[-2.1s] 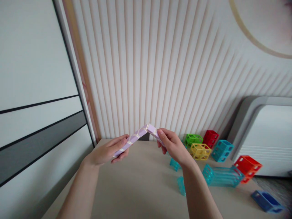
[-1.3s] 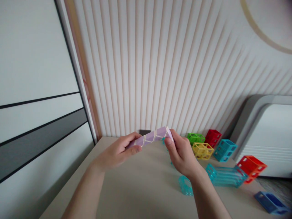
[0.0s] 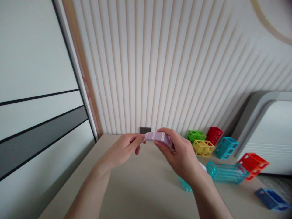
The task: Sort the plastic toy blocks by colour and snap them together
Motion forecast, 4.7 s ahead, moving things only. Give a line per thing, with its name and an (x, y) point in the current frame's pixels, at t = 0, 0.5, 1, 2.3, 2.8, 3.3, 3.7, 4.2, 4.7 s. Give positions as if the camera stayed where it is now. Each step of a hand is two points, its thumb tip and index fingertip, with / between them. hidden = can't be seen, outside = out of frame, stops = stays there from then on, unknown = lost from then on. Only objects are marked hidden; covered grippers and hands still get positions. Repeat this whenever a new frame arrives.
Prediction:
purple and white snake puzzle: (162, 138) (157, 143) (159, 144) (166, 138) (157, 138) (155, 132) (148, 131) (149, 134) (152, 134)
left hand: (145, 135)/(140, 152) (142, 132)/(141, 147) (139, 129)/(140, 145) (141, 134)/(141, 142) (138, 127)/(136, 141) (130, 121)/(137, 133) (146, 127)/(146, 139) (137, 123)/(145, 131) (151, 134)/(150, 132)
right hand: (157, 142)/(157, 133) (158, 146)/(147, 142) (160, 149)/(148, 146) (166, 139)/(163, 131) (162, 141)/(153, 137) (161, 141)/(151, 135) (155, 142)/(143, 134) (158, 136)/(153, 126) (160, 136)/(154, 130)

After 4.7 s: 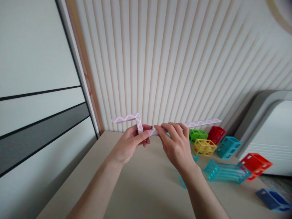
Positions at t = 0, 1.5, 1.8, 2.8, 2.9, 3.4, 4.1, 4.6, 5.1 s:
purple and white snake puzzle: (153, 131) (148, 136) (148, 134) (146, 139) (145, 139) (140, 124) (144, 130) (147, 132) (146, 129)
left hand: (151, 131)/(151, 129) (142, 135)/(146, 129) (143, 133)/(146, 127) (150, 144)/(148, 138) (151, 144)/(148, 137) (144, 124)/(140, 125) (146, 127)/(140, 135) (147, 132)/(142, 138) (150, 130)/(148, 136)
right hand: (160, 133)/(154, 127) (153, 142)/(149, 149) (154, 138)/(149, 145) (155, 143)/(150, 147) (157, 142)/(151, 153) (145, 140)/(143, 144) (155, 134)/(149, 128) (157, 135)/(150, 130) (158, 135)/(151, 130)

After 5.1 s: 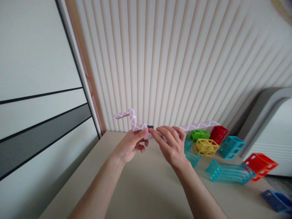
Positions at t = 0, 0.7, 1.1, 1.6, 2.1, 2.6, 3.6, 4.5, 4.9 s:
purple and white snake puzzle: (146, 129) (140, 127) (136, 127) (128, 127) (132, 128) (131, 122) (126, 119) (123, 117) (136, 116)
left hand: (149, 130)/(149, 136) (144, 126)/(144, 127) (144, 126)/(144, 126) (142, 125)/(140, 124) (145, 131)/(145, 130) (140, 125)/(138, 128) (139, 123)/(133, 117) (135, 121)/(135, 126) (143, 126)/(143, 131)
right hand: (158, 135)/(151, 130) (159, 130)/(155, 124) (157, 133)/(156, 126) (147, 135)/(145, 143) (147, 131)/(140, 147) (138, 150)/(146, 162) (152, 136)/(151, 131) (149, 131)/(146, 135) (146, 137)/(147, 140)

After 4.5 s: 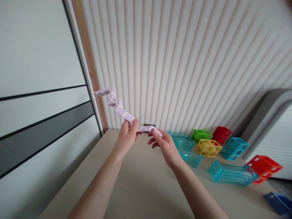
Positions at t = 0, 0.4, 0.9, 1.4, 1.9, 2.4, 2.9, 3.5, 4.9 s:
purple and white snake puzzle: (126, 115) (139, 115) (150, 124) (155, 140) (151, 134) (155, 132) (156, 134) (159, 139) (123, 140)
left hand: (138, 119)/(138, 125) (147, 124)/(146, 130) (148, 130)/(144, 138) (153, 142)/(152, 148) (150, 135)/(147, 146) (154, 135)/(150, 143) (156, 136)/(154, 144) (159, 148)/(159, 153) (114, 138)/(117, 134)
right hand: (152, 130)/(149, 133) (149, 136)/(149, 139) (161, 126)/(155, 130) (175, 119)/(171, 123) (166, 125)/(164, 121) (161, 127)/(158, 125) (159, 129)/(158, 124) (162, 136)/(161, 130) (151, 153)/(147, 142)

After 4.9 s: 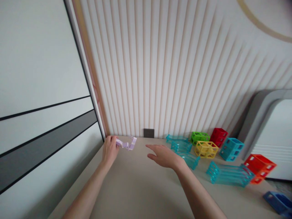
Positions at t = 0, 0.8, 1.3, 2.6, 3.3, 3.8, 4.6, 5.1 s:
curved teal track piece: (189, 161) (189, 161) (189, 161) (169, 161) (145, 162) (144, 158) (134, 156) (114, 158)
curved teal track piece: (189, 159) (189, 159) (189, 159) (168, 157) (148, 147) (156, 148) (157, 148) (147, 143)
curved teal track piece: (189, 160) (189, 160) (189, 160) (168, 159) (148, 149) (156, 151) (158, 151) (146, 149)
left hand: (115, 143)/(118, 139) (128, 153)/(130, 148) (125, 151)/(123, 145) (137, 157)/(138, 159) (138, 161)/(139, 148) (141, 161)/(140, 157) (128, 158)/(128, 156) (109, 157)/(110, 154)
right hand: (148, 155)/(146, 145) (142, 160)/(139, 151) (174, 170)/(170, 166) (173, 164)/(171, 157) (146, 154)/(151, 150) (159, 154)/(160, 151) (160, 154)/(161, 153) (148, 148)/(149, 141)

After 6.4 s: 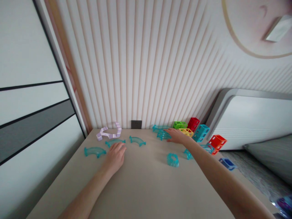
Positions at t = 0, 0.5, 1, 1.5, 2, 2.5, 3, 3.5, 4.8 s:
curved teal track piece: (163, 136) (164, 138) (162, 140) (133, 153) (109, 162) (103, 165) (104, 163) (98, 166) (92, 161)
curved teal track piece: (163, 134) (163, 136) (161, 137) (134, 149) (126, 135) (128, 131) (126, 127) (132, 131) (132, 131)
curved teal track piece: (163, 137) (164, 140) (162, 141) (133, 154) (110, 165) (104, 166) (105, 165) (119, 153) (126, 155)
left hand: (121, 151)/(127, 150) (124, 154)/(129, 154) (126, 155)/(131, 155) (132, 157)/(132, 142) (103, 163)/(108, 153) (99, 162)/(104, 160) (102, 159)/(104, 160) (94, 158)/(97, 159) (123, 154)/(118, 139)
right hand: (168, 140)/(164, 130) (165, 138)/(165, 135) (164, 141)/(164, 136) (141, 153)/(137, 146) (131, 138)/(128, 135) (130, 132)/(131, 129) (126, 132)/(126, 124) (119, 160)/(119, 148) (142, 140)/(141, 140)

